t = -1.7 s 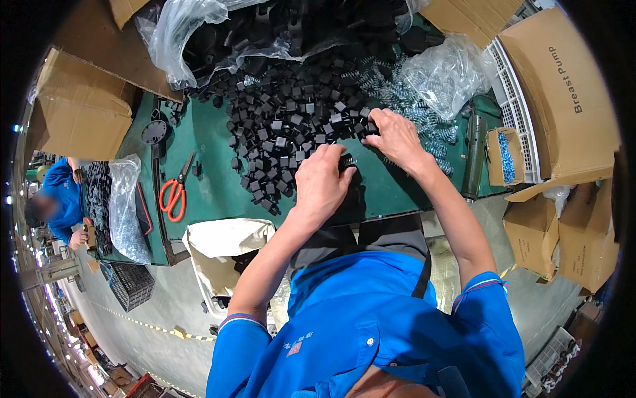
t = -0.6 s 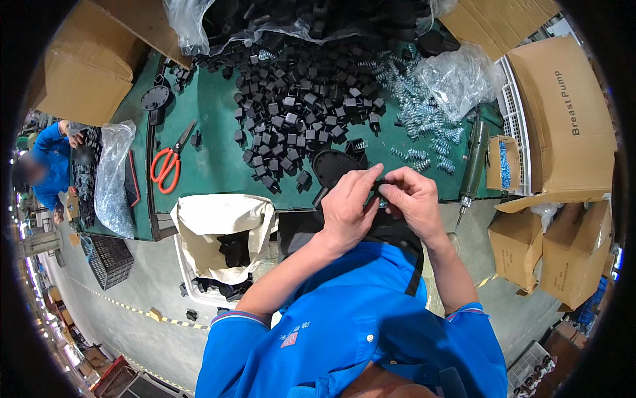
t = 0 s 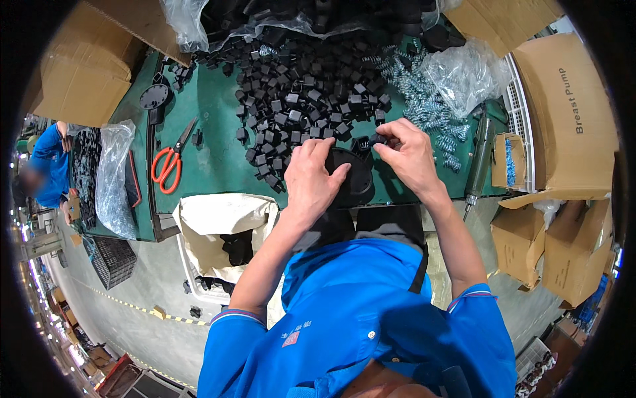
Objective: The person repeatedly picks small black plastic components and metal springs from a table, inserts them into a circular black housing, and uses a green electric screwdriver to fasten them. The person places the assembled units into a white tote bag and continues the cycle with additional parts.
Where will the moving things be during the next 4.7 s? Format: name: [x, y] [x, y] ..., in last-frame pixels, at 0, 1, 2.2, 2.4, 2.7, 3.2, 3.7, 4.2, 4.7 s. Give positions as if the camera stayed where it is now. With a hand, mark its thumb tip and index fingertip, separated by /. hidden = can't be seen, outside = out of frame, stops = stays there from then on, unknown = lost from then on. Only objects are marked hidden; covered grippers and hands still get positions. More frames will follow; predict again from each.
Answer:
green electric screwdriver: [480, 159] [480, 159] [480, 159] [480, 159] [480, 159] [480, 159] [517, 165] [496, 153] [485, 154]
circular black housing: [351, 175] [385, 209] [381, 209] [385, 197] [385, 197] [373, 184] stops
small black plastic cap: [379, 140] [387, 173] [401, 193] [394, 182] [393, 184] hidden hidden hidden hidden
left hand: [342, 168]/[330, 141] [357, 193]/[372, 182] [382, 201]/[385, 185] [387, 193]/[393, 171] [386, 197]/[391, 175] [389, 192]/[390, 176] [390, 192]/[389, 178] [390, 193]/[392, 179] [392, 191]/[390, 184]
right hand: [379, 146]/[381, 132] [387, 184]/[395, 168] [399, 202]/[405, 190] [402, 194]/[402, 181] [404, 194]/[402, 183] [465, 158]/[494, 145] [491, 162]/[501, 141] [459, 151]/[465, 137] [432, 166]/[452, 133]

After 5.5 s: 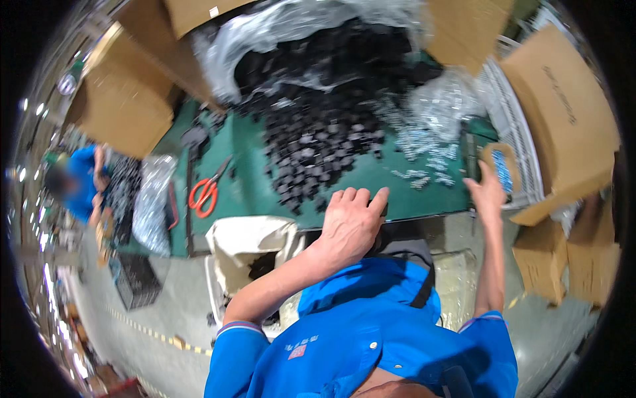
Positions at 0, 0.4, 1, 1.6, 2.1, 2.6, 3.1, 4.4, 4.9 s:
circular black housing: [363, 214] [251, 267] hidden hidden hidden hidden hidden hidden hidden
circular black housing: hidden hidden [322, 51] [363, 170] [377, 215] [377, 215] [375, 216] [383, 227] [383, 227]
left hand: [373, 221]/[378, 192] [250, 264]/[242, 260] [327, 65]/[312, 58] [355, 165]/[367, 144] [382, 178]/[391, 169] [379, 174]/[381, 168] [348, 203]/[344, 200] [379, 211]/[375, 197] [371, 212]/[364, 198]
right hand: [470, 177]/[484, 161] [499, 169]/[501, 165] [500, 175]/[503, 176] [486, 249]/[486, 249] [470, 246]/[471, 247] [469, 246]/[469, 244] [471, 247]/[471, 244] [388, 211]/[386, 194] [385, 205]/[385, 192]

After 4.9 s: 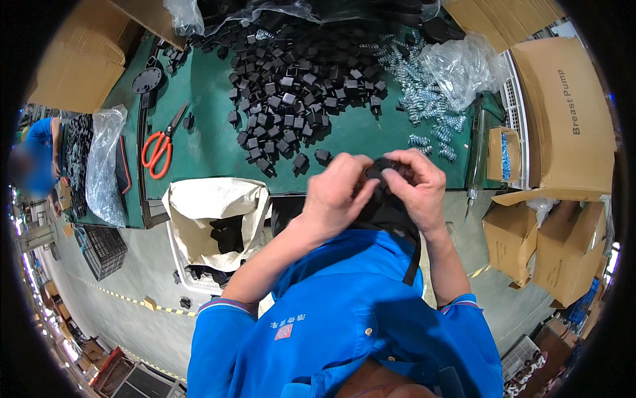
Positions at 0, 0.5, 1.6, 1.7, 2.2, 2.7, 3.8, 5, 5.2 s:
green electric screwdriver: [478, 149] [478, 149] [478, 149] [478, 149] [478, 149] [478, 149] [497, 141] [496, 133] [492, 120]
circular black housing: [379, 199] [367, 189] [383, 195] [381, 196] [377, 174] [373, 179] [360, 169] [357, 171] [362, 169]
small black plastic cap: [381, 166] [366, 157] [388, 161] [389, 164] [386, 160] [384, 165] hidden hidden hidden
left hand: [368, 181]/[363, 164] [349, 183]/[341, 180] [372, 179]/[376, 167] [374, 180]/[379, 167] [378, 172]/[377, 150] [376, 179]/[376, 160] [382, 180]/[384, 163] stops
right hand: [386, 175]/[388, 159] [371, 161]/[362, 147] [394, 169]/[392, 150] [397, 173]/[396, 154] [396, 171]/[392, 152] [392, 178]/[391, 162] [465, 134]/[474, 117] [468, 143]/[464, 104] [476, 132]/[489, 126]

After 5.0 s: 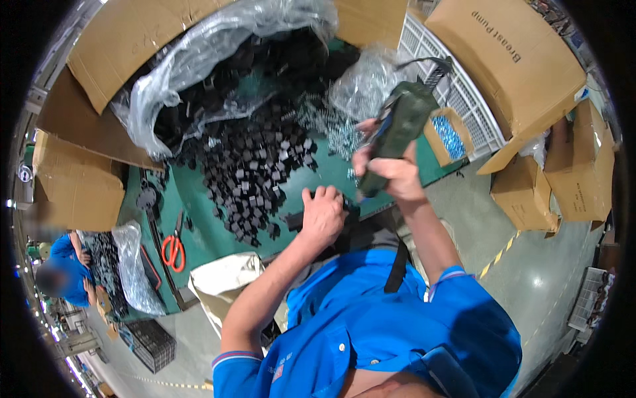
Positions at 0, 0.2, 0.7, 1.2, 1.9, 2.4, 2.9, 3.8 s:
green electric screwdriver: [396, 136] [416, 117] [417, 145] stops
circular black housing: [326, 216] [329, 213] [241, 290] hidden hidden hidden hidden hidden
circular black housing: hidden hidden hidden [199, 96] [226, 92] [333, 201] stops
left hand: [343, 213]/[341, 199] [344, 215]/[342, 198] [245, 286]/[237, 283] [214, 116]/[210, 109] [239, 101]/[242, 75] [322, 172]/[307, 173] [313, 159]/[305, 153] [336, 153]/[331, 156]
right hand: [374, 161]/[364, 127] [407, 135]/[421, 121] [452, 137]/[455, 134] [458, 142]/[458, 137] [451, 220]/[452, 216] [437, 215]/[439, 212] stops

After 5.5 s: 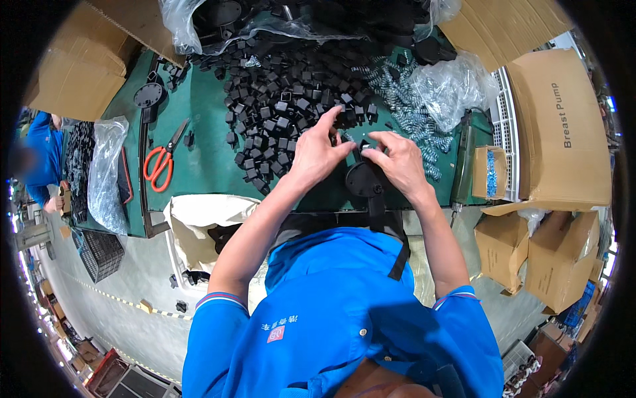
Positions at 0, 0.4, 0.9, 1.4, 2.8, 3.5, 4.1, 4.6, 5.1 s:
green electric screwdriver: [463, 164] [463, 164] [463, 164] [463, 164] [463, 164] [463, 164] [484, 172] [471, 167] [467, 166]
circular black housing: [366, 179] [366, 179] [366, 179] [373, 179] [366, 197] [353, 194] stops
small black plastic cap: [340, 137] [357, 152] [389, 149] [381, 146] [369, 182] hidden hidden hidden hidden
left hand: [350, 144]/[347, 117] [361, 165]/[347, 108] [367, 166]/[357, 106] [362, 172]/[349, 146] [364, 193]/[371, 170] [362, 198]/[370, 178] [362, 199]/[370, 181] [365, 201]/[376, 182] [367, 201]/[377, 183]
right hand: [369, 148]/[372, 142] [378, 153]/[377, 138] [383, 154]/[386, 143] [378, 152]/[376, 134] [378, 190]/[378, 179] [439, 178]/[456, 167] [471, 174]/[473, 162] [446, 162]/[460, 135] [437, 162]/[451, 137]

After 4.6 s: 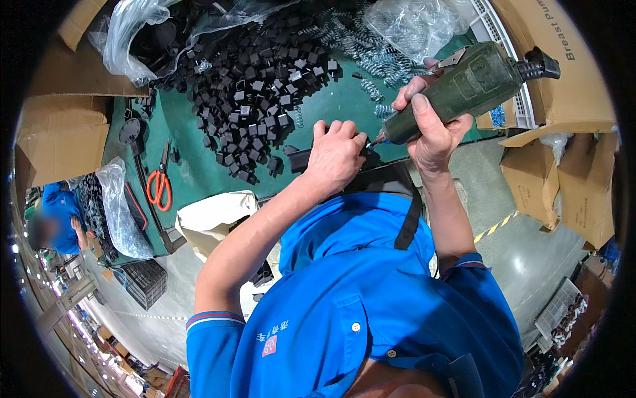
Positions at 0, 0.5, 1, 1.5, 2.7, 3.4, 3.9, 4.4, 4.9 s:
green electric screwdriver: [452, 95] [444, 94] [434, 103] [461, 74] [458, 100] stops
circular black housing: hidden hidden hidden hidden outside [339, 149] [345, 145] stops
metal coil spring: hidden hidden hidden hidden hidden [296, 116] [300, 107] [361, 117] [356, 119]
left hand: [358, 162]/[363, 139] [359, 161]/[364, 140] [360, 161]/[360, 146] [358, 162]/[363, 135] outside [325, 139]/[317, 137] [299, 113]/[294, 99] [360, 120]/[361, 111] [341, 73]/[330, 66]
right hand: [417, 96]/[426, 61] [404, 99]/[416, 66] [376, 132]/[385, 89] [441, 83]/[450, 76] [508, 134]/[513, 134] [457, 179]/[465, 180] [456, 181]/[462, 171] stops

